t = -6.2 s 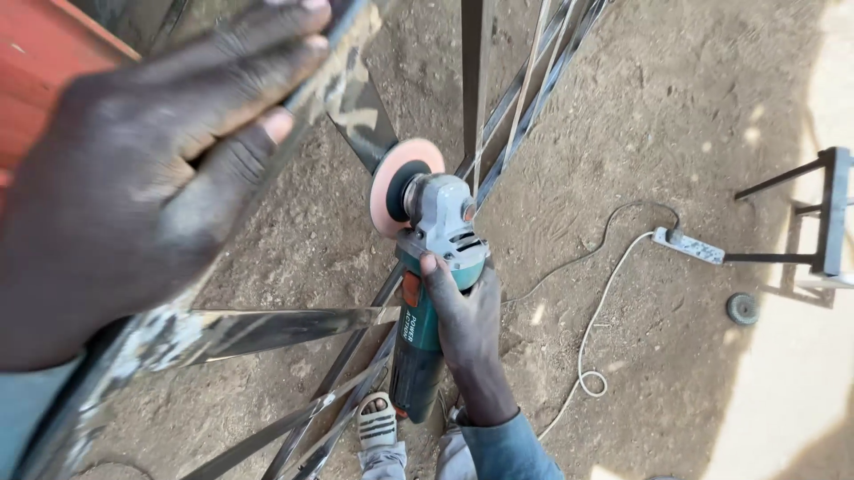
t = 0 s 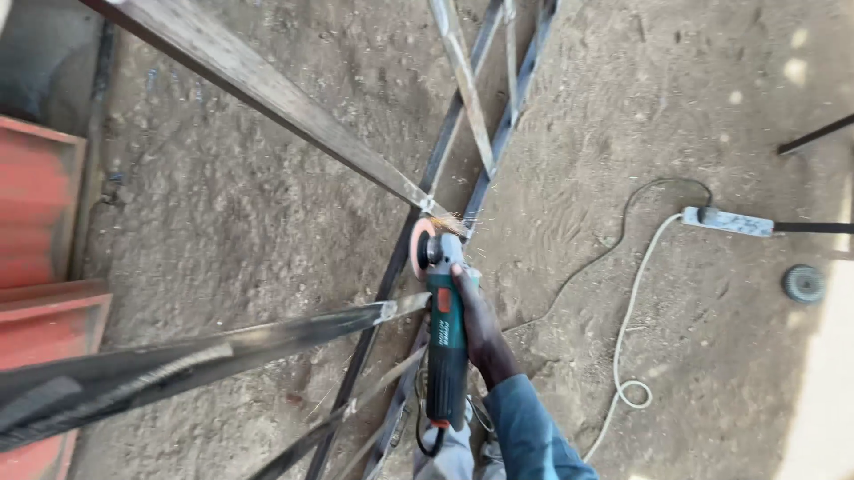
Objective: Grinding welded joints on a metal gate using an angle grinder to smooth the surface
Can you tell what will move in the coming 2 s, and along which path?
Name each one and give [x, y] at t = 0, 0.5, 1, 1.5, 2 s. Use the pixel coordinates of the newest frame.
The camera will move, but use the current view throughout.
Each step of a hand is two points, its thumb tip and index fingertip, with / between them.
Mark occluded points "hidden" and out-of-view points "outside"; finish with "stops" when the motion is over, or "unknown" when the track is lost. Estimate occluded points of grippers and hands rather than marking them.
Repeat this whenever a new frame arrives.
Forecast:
teal angle grinder: [447, 309] [430, 321] [451, 299] [414, 293] [414, 305]
right hand: [451, 267]/[437, 290] [446, 282]/[413, 299] [458, 253]/[450, 269] [397, 231]/[397, 262] [393, 230]/[394, 254]

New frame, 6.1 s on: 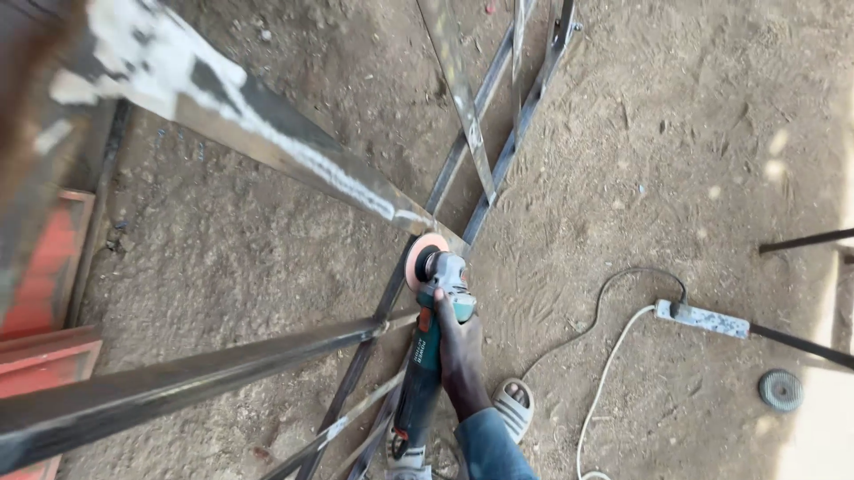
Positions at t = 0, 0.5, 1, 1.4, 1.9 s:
teal angle grinder: [430, 328] [426, 314] [356, 305] [318, 290] [276, 179]
right hand: [438, 295]/[427, 306] [411, 263]/[410, 285] [321, 239]/[327, 266] [282, 217]/[298, 255] [250, 2]/[280, 172]

